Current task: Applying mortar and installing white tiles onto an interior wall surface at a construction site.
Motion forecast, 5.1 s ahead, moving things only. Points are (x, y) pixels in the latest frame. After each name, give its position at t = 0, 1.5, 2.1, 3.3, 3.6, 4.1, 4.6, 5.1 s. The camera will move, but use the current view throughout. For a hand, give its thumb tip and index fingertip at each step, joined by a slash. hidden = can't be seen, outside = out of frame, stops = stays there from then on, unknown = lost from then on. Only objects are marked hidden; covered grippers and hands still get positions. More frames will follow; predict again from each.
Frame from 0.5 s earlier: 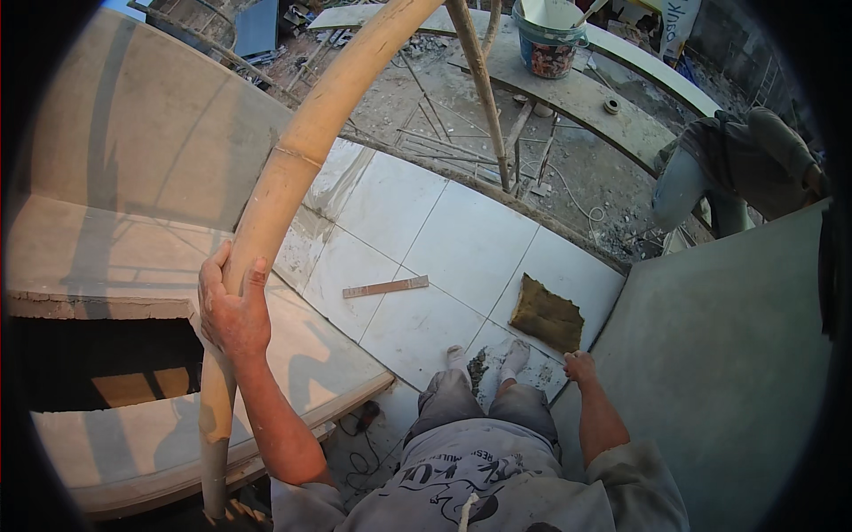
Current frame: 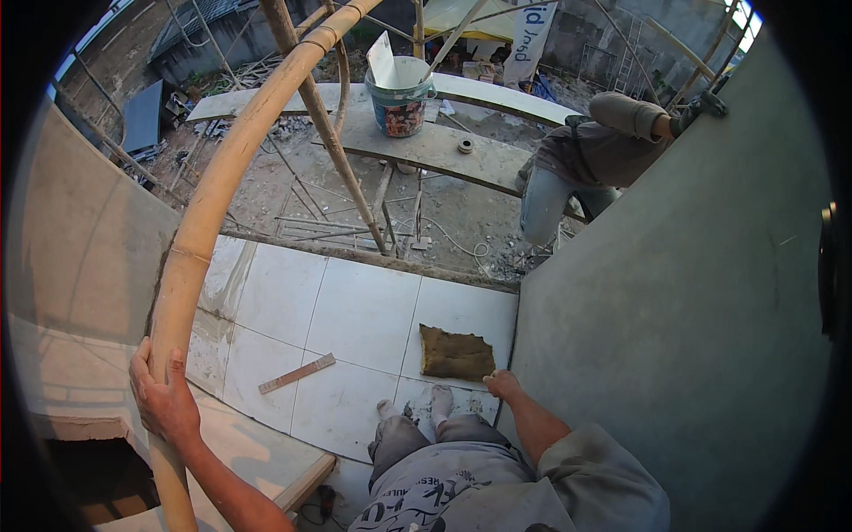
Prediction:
left hand: (170, 351)/(145, 346) (181, 344)/(155, 346) (177, 344)/(153, 346) (183, 350)/(156, 348) (186, 342)/(156, 341) (177, 351)/(149, 348) (182, 342)/(153, 342) (177, 348)/(151, 353)
right hand: (486, 378)/(491, 381) (478, 365)/(478, 359) (488, 361)/(492, 364) (197, 312)/(186, 289) (199, 294)/(189, 277) (180, 305)/(172, 290) (192, 299)/(173, 268) (191, 311)/(185, 312)

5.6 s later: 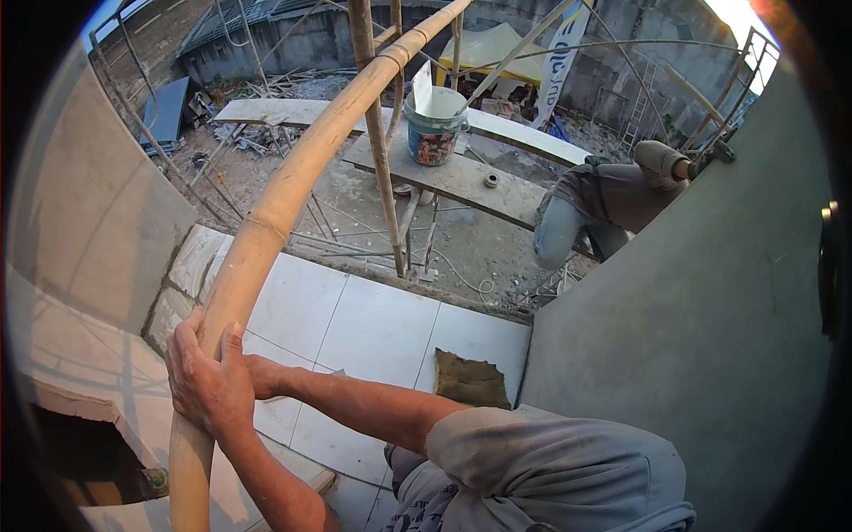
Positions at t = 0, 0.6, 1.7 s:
left hand: (228, 331)/(196, 321) (194, 376)/(166, 371) (196, 374)/(167, 367)
right hand: (244, 391)/(243, 372) (384, 310)/(417, 288) (349, 383)/(358, 361)

